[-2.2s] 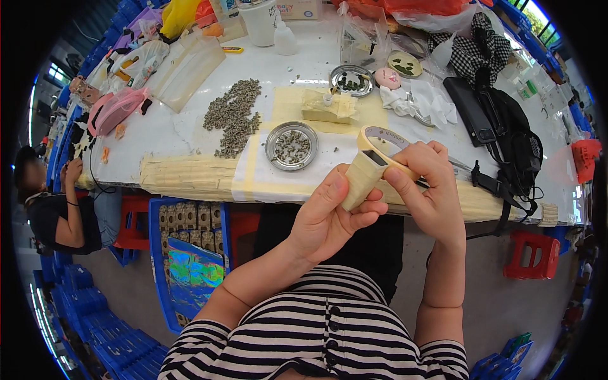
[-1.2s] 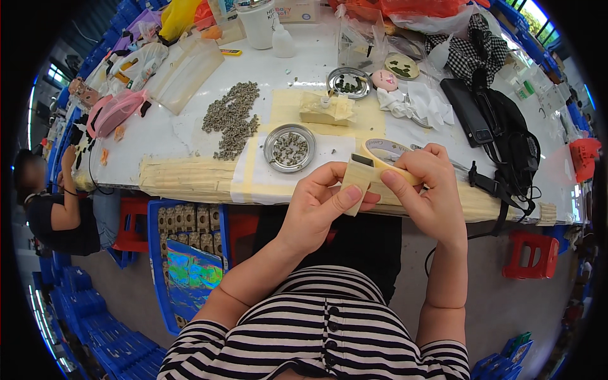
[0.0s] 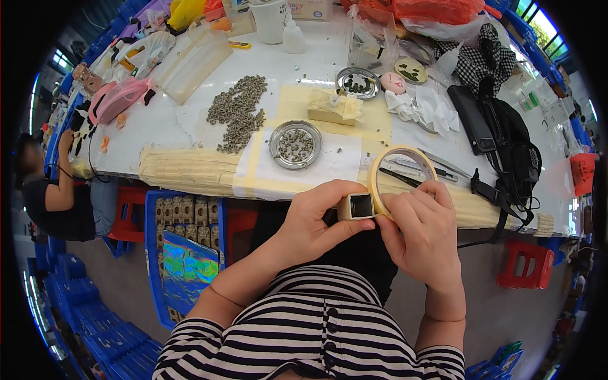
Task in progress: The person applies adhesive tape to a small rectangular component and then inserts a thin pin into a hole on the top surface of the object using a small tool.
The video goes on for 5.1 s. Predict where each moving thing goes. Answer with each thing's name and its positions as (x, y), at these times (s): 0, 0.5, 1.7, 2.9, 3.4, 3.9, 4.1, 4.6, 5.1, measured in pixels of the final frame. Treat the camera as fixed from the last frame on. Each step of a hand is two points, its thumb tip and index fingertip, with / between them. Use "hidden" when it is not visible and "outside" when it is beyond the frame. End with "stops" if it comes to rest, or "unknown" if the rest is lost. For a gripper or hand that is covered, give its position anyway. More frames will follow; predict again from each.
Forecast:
tape-wrapped rectangular metal tube: (357, 206) (359, 228) (356, 212) (369, 212) (379, 211) (368, 203) (364, 196) stops
roll of masking tape: (403, 180) (397, 201) (463, 164) stops
black tweezers: (403, 178) (403, 178) (403, 178) (403, 178) (403, 178) (403, 178) (405, 180) (473, 218) (414, 190)
left hand: (369, 228)/(365, 194) (365, 253)/(374, 215) (376, 229)/(370, 205) (377, 215)/(384, 191) (379, 238)/(381, 192) (365, 220)/(366, 189) (360, 211)/(360, 184) stops
right hand: (377, 216)/(389, 210) (385, 233)/(396, 240) outside (430, 345)/(436, 321) (391, 213)/(403, 187) (384, 197)/(389, 176) (412, 183)/(416, 171) (483, 201)/(435, 188) (410, 176)/(394, 188)

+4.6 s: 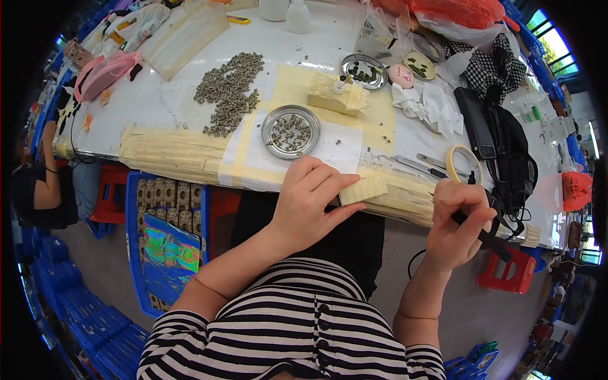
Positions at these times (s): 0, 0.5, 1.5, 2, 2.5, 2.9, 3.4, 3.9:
black tweezers: (480, 235) (427, 201) (413, 188) (416, 185) (414, 186) (393, 184) (382, 190) (392, 188)
right hand: (488, 217)/(438, 194) (419, 183)/(396, 189) (362, 164)/(381, 180) (385, 158)/(383, 186) (376, 166)/(380, 187) (347, 170)/(370, 182) (339, 176)/(365, 182) (346, 174)/(367, 183)

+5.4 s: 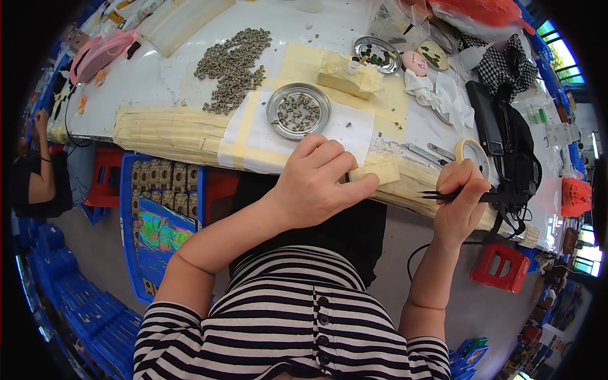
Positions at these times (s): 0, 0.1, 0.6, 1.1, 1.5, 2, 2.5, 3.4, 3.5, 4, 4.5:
tape-wrapped rectangular metal tube: (375, 173) (375, 172) (399, 167) (455, 118) (452, 99) stops
black tweezers: (470, 197) (472, 195) (484, 182) (478, 159) (468, 153) stops
left hand: (363, 193)/(366, 182) (363, 192)/(367, 181) (386, 185)/(393, 155) (437, 108)/(448, 94) (438, 98)/(447, 85) (445, 77)/(451, 58) (226, 98)/(224, 88) (238, 97)/(236, 87) (248, 95)/(248, 83) (259, 80)/(253, 79) (252, 76)/(247, 73)
right hand: (487, 185)/(445, 192) (491, 185)/(450, 191) (474, 169)/(480, 176) (480, 169)/(482, 157) (471, 161)/(476, 149) (469, 169)/(472, 159) (410, 163)/(413, 153) (436, 166)/(439, 155) (426, 161)/(430, 148) (381, 139)/(386, 122) (372, 133)/(377, 115)

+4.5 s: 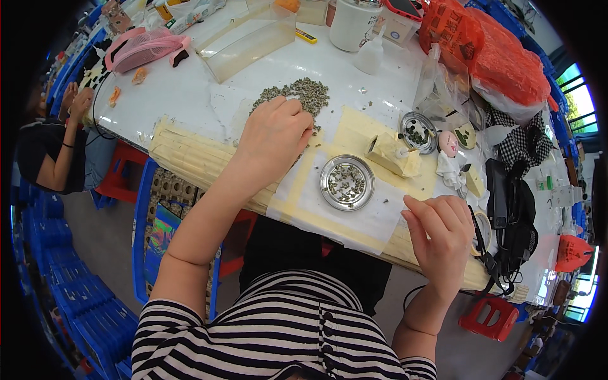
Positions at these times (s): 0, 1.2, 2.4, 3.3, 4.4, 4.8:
left hand: (307, 131)/(303, 128) (325, 85)/(324, 78) (387, 180)/(395, 170) (380, 183)/(390, 167) (376, 183)/(386, 171) (376, 179)/(381, 168)
right hand: (405, 214)/(413, 202) (393, 190)/(400, 181) (393, 185)/(399, 176) (394, 185)/(398, 167) (425, 174)/(425, 166) (413, 156)/(419, 152)

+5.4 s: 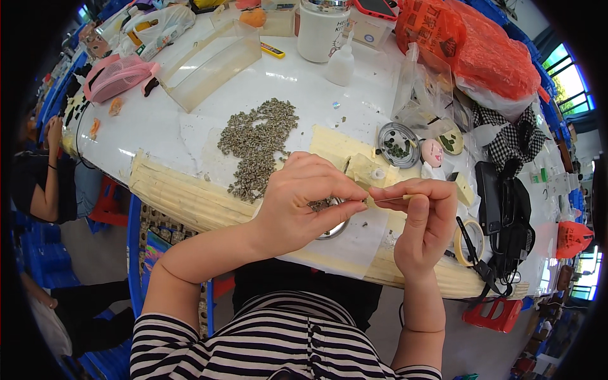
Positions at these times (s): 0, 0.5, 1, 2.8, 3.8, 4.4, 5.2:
thin pin with taped handle: (395, 198) (393, 199) (392, 199) (391, 171) (407, 181) (387, 175) (387, 175)
right hand: (417, 196)/(411, 188) (412, 199)/(407, 192) (409, 198)/(405, 191) (400, 174)/(405, 172) (413, 182)/(418, 183) (368, 206)/(366, 206) (367, 208)/(371, 205)

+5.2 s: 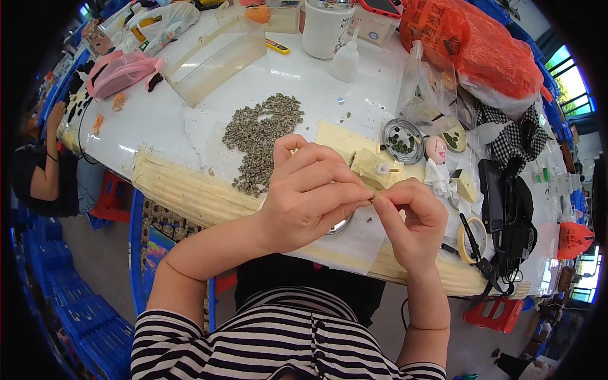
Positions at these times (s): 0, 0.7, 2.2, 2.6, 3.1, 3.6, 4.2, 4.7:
tiny metal parts: (372, 199) (371, 194) (371, 195) (373, 196) (327, 206) (343, 207) (344, 209) hidden
left hand: (358, 204)/(364, 193) (357, 199)/(365, 188) (356, 200)/(362, 191) (362, 204)/(364, 193) (319, 214)/(319, 207) (331, 212)/(334, 202) (330, 216)/(336, 206) (288, 142)/(284, 138)
right hand: (373, 203)/(376, 200) (370, 205)/(370, 190) (369, 204)/(375, 189) (370, 203)/(379, 196) (373, 204)/(377, 201) (353, 215)/(344, 203) (354, 212)/(349, 200) (359, 206)/(354, 198)

